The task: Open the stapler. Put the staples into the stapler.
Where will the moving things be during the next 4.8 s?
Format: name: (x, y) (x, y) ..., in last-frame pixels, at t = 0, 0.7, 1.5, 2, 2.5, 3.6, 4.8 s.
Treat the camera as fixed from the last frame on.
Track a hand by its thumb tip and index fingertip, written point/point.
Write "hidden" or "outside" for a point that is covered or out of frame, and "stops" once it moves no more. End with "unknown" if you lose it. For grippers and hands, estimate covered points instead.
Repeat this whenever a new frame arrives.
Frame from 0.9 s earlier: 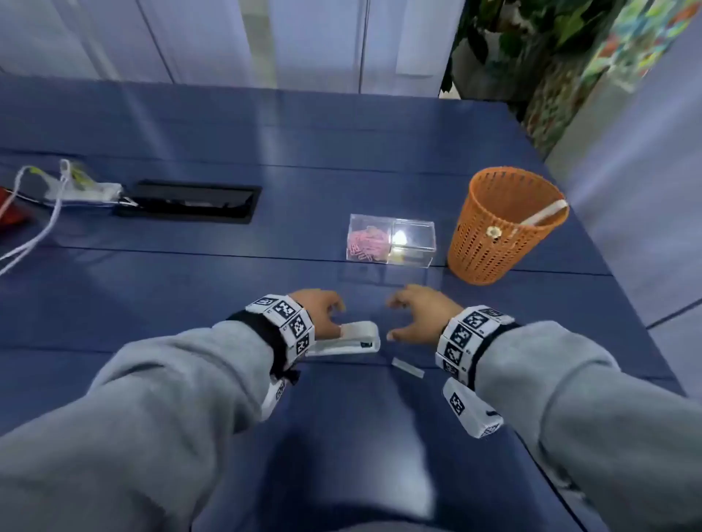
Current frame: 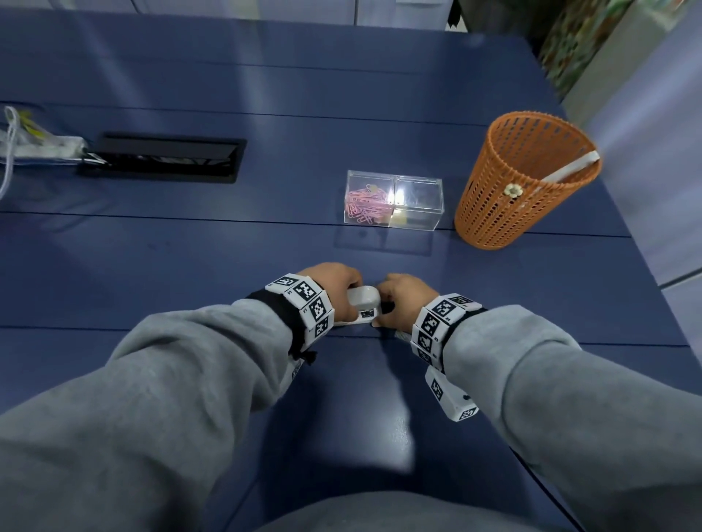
white stapler: (353, 306) (331, 309) (339, 309) (345, 307) (348, 307) (341, 308) (342, 308)
strip of staples: hidden hidden hidden (409, 340) (389, 288) (359, 297) (353, 300)
left hand: (356, 313)/(359, 296) (282, 284)/(280, 267) (314, 313)/(332, 291) (318, 309)/(336, 290) stops
right hand: (374, 324)/(377, 311) (375, 322)/(380, 311) (378, 320)/(379, 302) (412, 354)/(420, 335) (404, 297)/(397, 295) (361, 300)/(359, 293) (361, 307)/(366, 296)

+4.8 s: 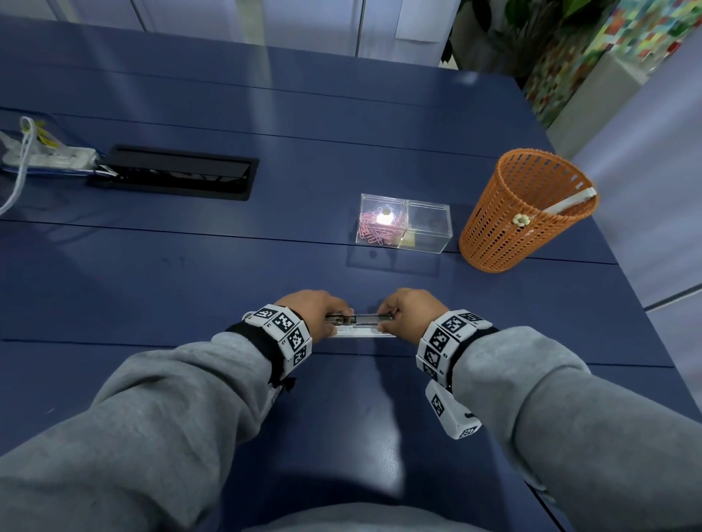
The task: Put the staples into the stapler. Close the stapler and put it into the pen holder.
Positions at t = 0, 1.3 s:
white stapler: (358, 327) (375, 320)
left hand: (335, 327)/(352, 309) (370, 327)/(377, 307)
right hand: (377, 325)/(379, 315) (394, 332)/(394, 316)

